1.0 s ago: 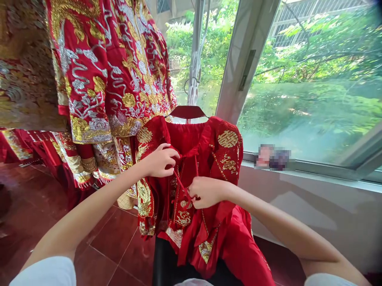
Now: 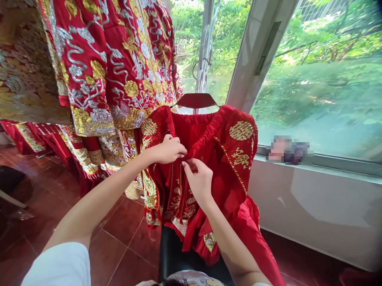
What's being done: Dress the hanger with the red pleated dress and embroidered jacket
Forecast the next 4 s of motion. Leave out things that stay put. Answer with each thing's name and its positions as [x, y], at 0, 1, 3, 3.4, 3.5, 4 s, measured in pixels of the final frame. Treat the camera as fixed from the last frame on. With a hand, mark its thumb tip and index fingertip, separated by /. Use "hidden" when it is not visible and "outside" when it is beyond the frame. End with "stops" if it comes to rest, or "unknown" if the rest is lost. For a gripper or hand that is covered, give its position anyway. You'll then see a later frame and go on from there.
red pleated dress with gold embroidery: [196, 179] [196, 170] [197, 180] [198, 191] [197, 189] [190, 198]
left hand: [180, 153]/[181, 161] [165, 132]/[164, 131] [134, 127]/[136, 128] [138, 131]/[138, 134] [135, 134]/[135, 138] [124, 150]/[128, 151]

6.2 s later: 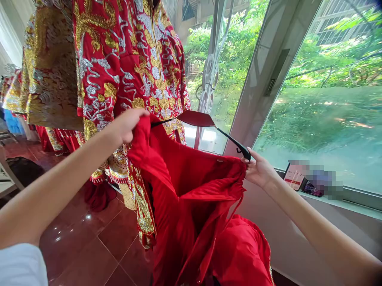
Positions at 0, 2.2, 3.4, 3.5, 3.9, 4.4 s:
red pleated dress with gold embroidery: [191, 203] [193, 199] [187, 198] [188, 196] [187, 192] [190, 191]
left hand: [149, 113]/[152, 117] [173, 111]/[169, 109] [161, 123]/[155, 132] [168, 130]/[161, 140] [167, 122]/[163, 129] [155, 112]/[149, 124]
right hand: [245, 150]/[244, 154] [209, 122]/[225, 124] [191, 122]/[200, 125] [191, 121]/[199, 126] [218, 127]/[217, 130] [228, 117]/[228, 127]

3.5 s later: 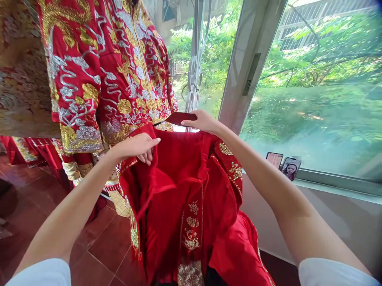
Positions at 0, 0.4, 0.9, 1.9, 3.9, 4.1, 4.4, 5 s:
red pleated dress with gold embroidery: [182, 199] [181, 194] [184, 192] [182, 196] [187, 195] [188, 194] [183, 189] [188, 192]
left hand: [158, 133]/[151, 144] [156, 125]/[152, 132] [143, 116]/[137, 128] [153, 153]/[151, 161] [157, 123]/[152, 130] unknown
right hand: [179, 123]/[188, 127] [206, 127]/[205, 130] [213, 117]/[215, 127] [157, 128]/[161, 129] [210, 125]/[212, 132] [213, 122]/[216, 131] [215, 122]/[212, 132] [209, 129]/[208, 124]

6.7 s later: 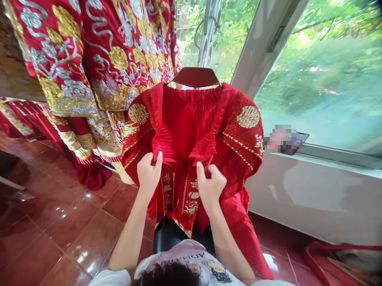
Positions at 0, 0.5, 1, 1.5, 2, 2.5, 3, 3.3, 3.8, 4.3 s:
left hand: [161, 153]/[157, 165] [134, 156]/[130, 169] [144, 159]/[139, 172] [176, 193]/[178, 190] [176, 193]/[179, 195] [173, 186]/[174, 180] [175, 188]/[180, 190] [176, 186]/[179, 185] [176, 176]/[180, 178] [177, 177]/[180, 179]

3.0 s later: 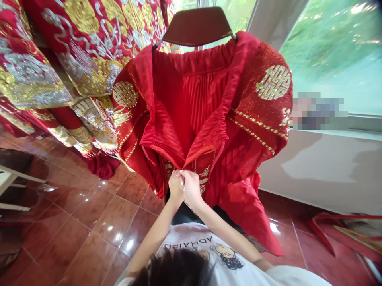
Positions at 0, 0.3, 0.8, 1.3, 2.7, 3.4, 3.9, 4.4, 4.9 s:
left hand: [179, 176]/[185, 178] [180, 175]/[184, 173] [179, 164]/[184, 166] [180, 165]/[183, 168] [181, 145]/[175, 141] [192, 165]/[193, 169] [175, 160]/[180, 159] [179, 151]/[173, 143] [176, 156]/[170, 152]
right hand: [181, 171]/[180, 178] [180, 164]/[178, 170] [180, 160]/[179, 166] [180, 144]/[175, 151] [185, 133]/[187, 135] [188, 152]/[191, 158] [185, 156]/[186, 162] [183, 160]/[186, 167] [184, 162]/[187, 169]

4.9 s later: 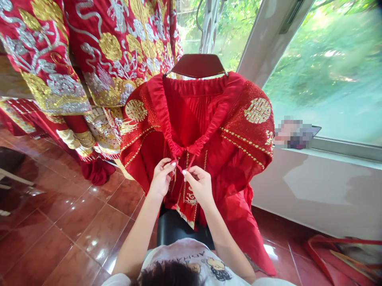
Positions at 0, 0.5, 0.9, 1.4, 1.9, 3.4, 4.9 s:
red pleated dress with gold embroidery: [196, 155] [195, 156] [195, 155] [193, 158] [194, 156] [195, 163] [194, 163]
left hand: [176, 164]/[170, 161] [175, 169]/[169, 165] [174, 179]/[171, 173] [186, 163]/[181, 173] [130, 123]/[129, 130] [186, 114]/[178, 114] [196, 104]/[189, 106]
right hand: [183, 170]/[185, 177] [182, 171]/[185, 178] [184, 171]/[188, 179] [189, 166]/[188, 161] [248, 129]/[247, 135] [201, 113]/[206, 102] [196, 98]/[202, 67]

